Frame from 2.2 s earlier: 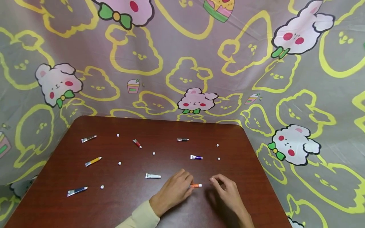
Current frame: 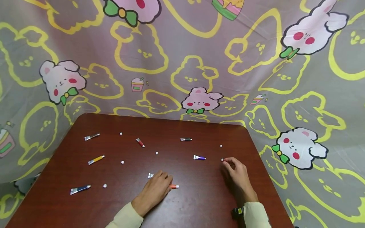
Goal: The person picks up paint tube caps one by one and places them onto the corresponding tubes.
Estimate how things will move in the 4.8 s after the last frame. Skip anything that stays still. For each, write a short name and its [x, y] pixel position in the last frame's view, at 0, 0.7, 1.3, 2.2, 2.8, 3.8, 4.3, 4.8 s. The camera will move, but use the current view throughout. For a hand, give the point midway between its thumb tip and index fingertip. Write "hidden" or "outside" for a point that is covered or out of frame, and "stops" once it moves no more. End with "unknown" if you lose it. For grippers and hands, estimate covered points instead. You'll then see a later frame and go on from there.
left hand: [170, 187] [171, 187] [180, 177] [193, 167] [196, 163] [198, 159] stops

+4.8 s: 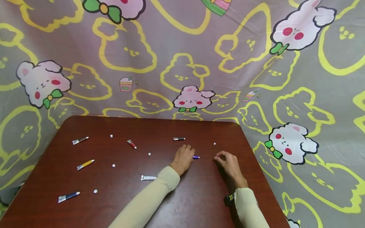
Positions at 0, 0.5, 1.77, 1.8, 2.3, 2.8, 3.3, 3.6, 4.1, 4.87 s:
small white cap: [215, 158] [216, 159] [213, 158] [213, 158] [212, 158] [209, 158] [208, 158] [207, 159] [205, 160] [203, 161]
right hand: [215, 157] [216, 158] [213, 159] [213, 159] [210, 158] [209, 159] [207, 160] [206, 160] [204, 161] [202, 163]

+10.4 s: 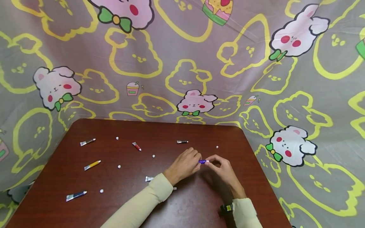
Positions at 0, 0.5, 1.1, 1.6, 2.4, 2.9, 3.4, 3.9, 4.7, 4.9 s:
purple paint tube: [202, 162] [202, 163] [203, 163] [201, 164] [195, 165] [193, 166] [191, 168] stops
small white cap: [208, 161] [207, 163] [208, 163] [206, 163] [200, 165] [197, 166] [195, 169] stops
left hand: [199, 162] [199, 163] [199, 163] [198, 164] [192, 164] [189, 164] [189, 165] [188, 166] stops
right hand: [206, 162] [207, 164] [208, 163] [207, 163] [208, 158] [210, 157] [211, 155] [212, 153] [213, 151] [214, 151]

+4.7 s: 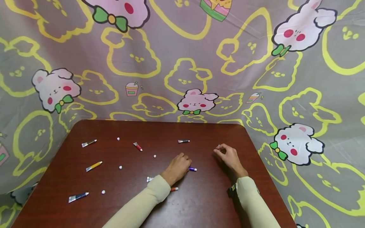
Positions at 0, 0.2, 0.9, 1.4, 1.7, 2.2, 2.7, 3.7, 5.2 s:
small white cap: hidden hidden [218, 148] [218, 148] [219, 147] [219, 146] [219, 147] [219, 148] [210, 151]
left hand: [188, 168] [189, 168] [189, 165] [188, 160] [188, 158] [187, 156] [187, 152] [186, 145] [184, 142]

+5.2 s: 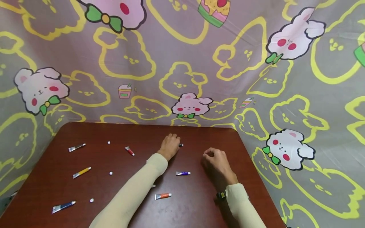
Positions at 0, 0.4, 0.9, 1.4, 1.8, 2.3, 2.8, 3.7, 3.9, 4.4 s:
black paint tube: [180, 145] [181, 145] [181, 145] [181, 145] [181, 146] [179, 147] [179, 149] [180, 153] [178, 154] [177, 156]
small white cap: [204, 155] [204, 156] [202, 156] [201, 157] [201, 157] [199, 158] [197, 158] [197, 159] [196, 159] [193, 160]
left hand: [178, 145] [178, 146] [177, 146] [177, 146] [176, 145] [175, 146] [175, 148] [175, 152] [174, 154] [173, 156]
right hand: [204, 155] [203, 156] [202, 157] [201, 157] [200, 158] [198, 159] [196, 159] [195, 160] [195, 161] [192, 162]

